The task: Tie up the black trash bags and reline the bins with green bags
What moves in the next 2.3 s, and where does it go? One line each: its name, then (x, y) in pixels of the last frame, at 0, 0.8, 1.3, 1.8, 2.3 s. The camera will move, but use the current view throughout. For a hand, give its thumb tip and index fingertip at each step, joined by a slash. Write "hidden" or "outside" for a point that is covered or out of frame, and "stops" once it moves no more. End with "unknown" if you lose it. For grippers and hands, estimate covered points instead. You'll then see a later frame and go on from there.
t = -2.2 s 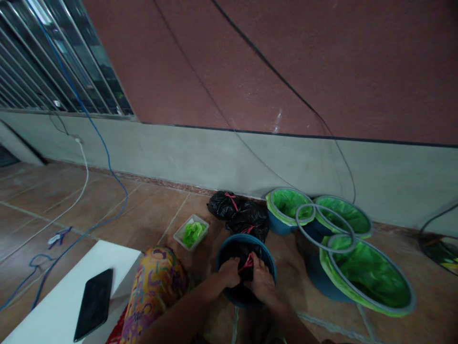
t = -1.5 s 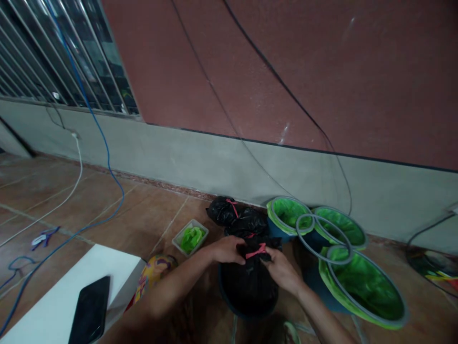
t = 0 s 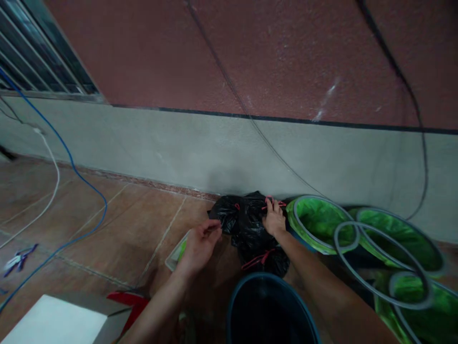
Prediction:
green bin liner: (182, 250) (182, 250) (182, 250) (183, 254) (162, 266)
left hand: (223, 230)/(222, 224) (239, 234)/(239, 227) (184, 255)/(185, 253) (189, 242)/(191, 240) (170, 248)/(174, 243)
right hand: (264, 220)/(267, 202) (296, 271)/(293, 259) (234, 272)/(230, 262) (221, 282)/(220, 276) (214, 275)/(215, 260)

